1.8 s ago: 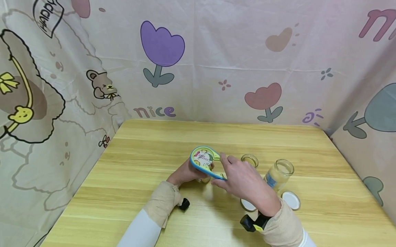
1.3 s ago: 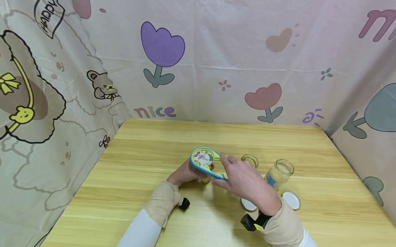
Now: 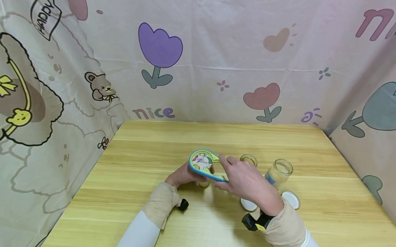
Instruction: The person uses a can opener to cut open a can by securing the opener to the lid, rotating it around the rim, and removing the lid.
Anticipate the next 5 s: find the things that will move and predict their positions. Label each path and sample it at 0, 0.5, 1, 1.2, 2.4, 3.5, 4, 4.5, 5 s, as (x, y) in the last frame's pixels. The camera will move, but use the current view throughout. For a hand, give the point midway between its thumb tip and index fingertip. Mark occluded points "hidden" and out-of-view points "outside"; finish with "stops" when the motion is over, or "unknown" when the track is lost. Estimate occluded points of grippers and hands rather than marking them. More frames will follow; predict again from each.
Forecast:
blue and green jar opener: (219, 169) (219, 170) (220, 172) (220, 173) (223, 175) (222, 176) (222, 177) (221, 178) (220, 180)
jar lid with fruit print: (202, 162) (202, 163) (202, 166) (202, 167) (203, 171) (201, 172) (201, 174) (200, 175) (199, 178)
glass jar of dark yellow fruit: (204, 178) (204, 180) (204, 183) (204, 185) (205, 187) (206, 185) (206, 175) (206, 172) (205, 171)
left hand: (207, 173) (207, 176) (207, 180) (207, 183) (208, 187) (208, 183) (206, 178) stops
right hand: (212, 172) (213, 173) (214, 176) (215, 177) (217, 179) (215, 181) (215, 182) stops

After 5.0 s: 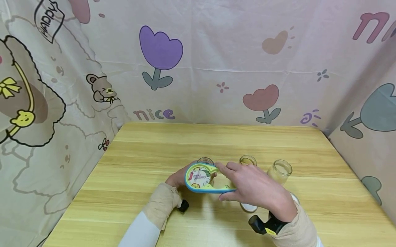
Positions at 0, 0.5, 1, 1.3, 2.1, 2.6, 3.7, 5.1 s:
blue and green jar opener: (220, 180) (219, 182) (217, 186) (214, 192) (218, 211) (223, 214) (224, 216) (224, 220)
jar lid with fruit print: (199, 178) (198, 180) (195, 183) (193, 189) (197, 202) (199, 210) (203, 207) (202, 209)
right hand: (213, 184) (212, 186) (209, 189) (207, 196) (212, 217) (223, 226) (218, 218) (217, 220)

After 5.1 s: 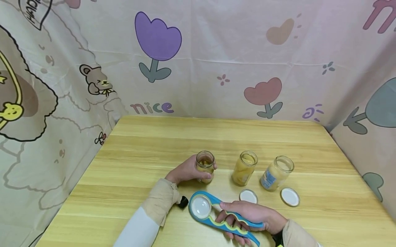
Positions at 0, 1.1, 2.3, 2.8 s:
right hand: (216, 218) (221, 234) (223, 232) (225, 232)

